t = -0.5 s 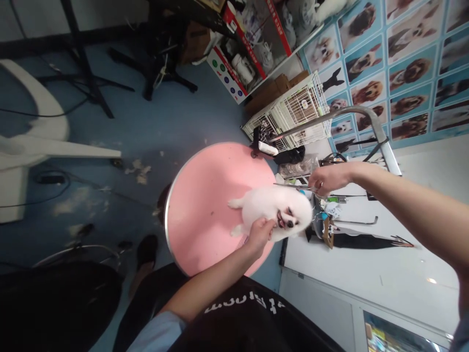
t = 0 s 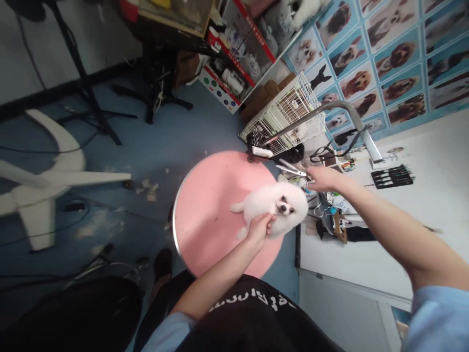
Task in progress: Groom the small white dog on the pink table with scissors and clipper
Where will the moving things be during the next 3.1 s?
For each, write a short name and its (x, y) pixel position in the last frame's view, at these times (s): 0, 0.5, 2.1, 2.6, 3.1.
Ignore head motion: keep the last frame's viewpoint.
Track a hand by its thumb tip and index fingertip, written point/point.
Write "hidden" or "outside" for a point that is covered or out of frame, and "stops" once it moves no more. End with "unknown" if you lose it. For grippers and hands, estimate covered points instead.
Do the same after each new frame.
silver grooming scissors: (295, 172) hidden outside hidden hidden
left hand: (274, 212)/(272, 218) (250, 277)/(239, 281) outside outside outside

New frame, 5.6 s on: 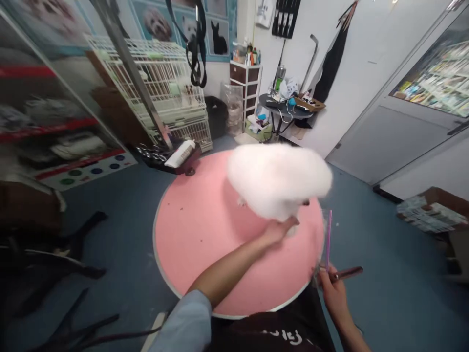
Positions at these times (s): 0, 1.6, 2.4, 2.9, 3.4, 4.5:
small white dog: (277, 181) (304, 122) (292, 111) (296, 113) (291, 129) (282, 116)
silver grooming scissors: (344, 274) (254, 244) (255, 198) (263, 203) (264, 230) (253, 201)
purple grooming comb: (328, 240) (254, 233) (247, 178) (253, 177) (245, 205) (253, 183)
left hand: (297, 217)/(295, 223) outside unknown
right hand: (321, 265)/(315, 263) (236, 236)/(236, 239) (265, 190)/(260, 188) (266, 191)/(262, 191) (259, 216)/(259, 221) (259, 200)/(254, 199)

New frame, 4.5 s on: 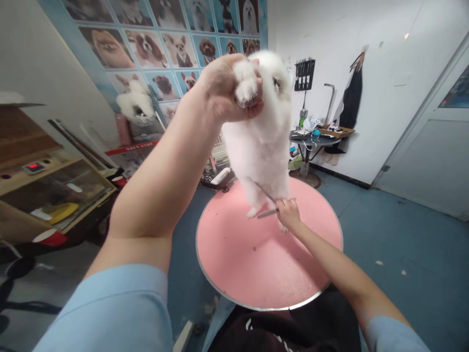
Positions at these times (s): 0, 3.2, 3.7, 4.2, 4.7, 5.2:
small white dog: (261, 142) hidden (270, 144) (268, 139) (266, 141) (269, 139)
silver grooming scissors: (269, 212) (286, 201) (257, 223) (258, 202) stops
purple grooming comb: (266, 194) (257, 259) stops
right hand: (274, 211)/(271, 211) (274, 197)/(275, 202) (244, 227)/(250, 229) (244, 209)/(250, 210) (247, 210)/(254, 207) (246, 210)/(253, 205)

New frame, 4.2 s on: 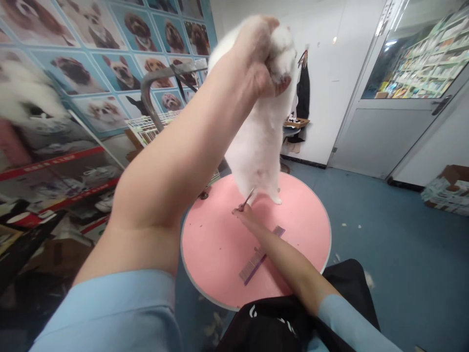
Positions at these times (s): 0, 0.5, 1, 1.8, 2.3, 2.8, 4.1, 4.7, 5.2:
silver grooming scissors: (246, 201) (245, 202) (247, 204) (246, 192) (244, 187) (243, 191) stops
left hand: (279, 27)/(283, 29) (272, 36)/(261, 28) (271, 35)/(277, 36) (272, 42)/(274, 35) (270, 43)/(266, 36) (268, 36)/(273, 32) (269, 41)/(271, 33) (269, 44)/(270, 37) (267, 48)/(267, 43)
right hand: (233, 212)/(239, 211) (236, 212)/(242, 208) (235, 212)/(241, 206) (234, 206)/(238, 197) (234, 202)/(236, 192) (234, 203)/(237, 194) (233, 205)/(238, 201) (234, 207)/(238, 201) (235, 210)/(240, 205)

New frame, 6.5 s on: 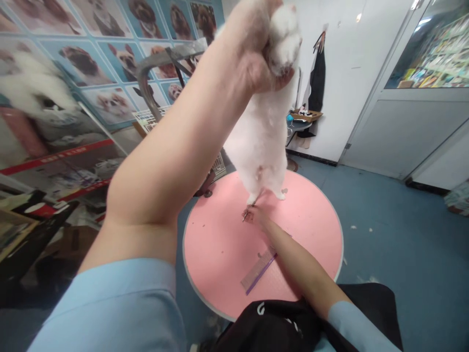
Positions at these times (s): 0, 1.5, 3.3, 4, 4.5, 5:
small white dog: (259, 127) (263, 126) hidden (261, 115) stops
silver grooming scissors: (254, 204) (251, 201) (285, 196) (295, 189) (284, 206) (272, 190)
purple grooming comb: (263, 267) (263, 267) hidden (282, 192) (288, 222) (288, 222)
left hand: (289, 12)/(277, 3) (285, 18)/(301, 14) unknown
right hand: (244, 206)/(248, 207) (239, 207)/(244, 207) (291, 195)/(288, 198) (280, 203)/(281, 205) (287, 216)/(296, 215) (281, 200)/(280, 200)

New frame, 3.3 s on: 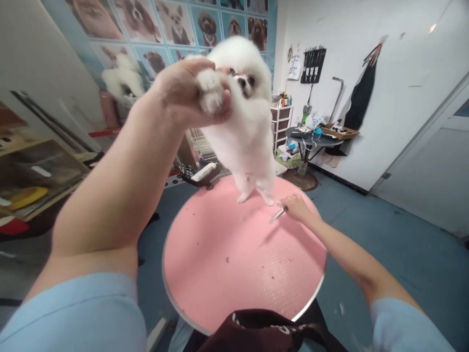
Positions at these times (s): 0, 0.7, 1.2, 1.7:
silver grooming scissors: (278, 213) (290, 209) (273, 223) (268, 203)
purple grooming comb: hidden (272, 208) (269, 241) (269, 241)
right hand: (286, 214)/(282, 216) (269, 219)/(270, 221) (273, 234)/(283, 237) (274, 216)/(274, 216)

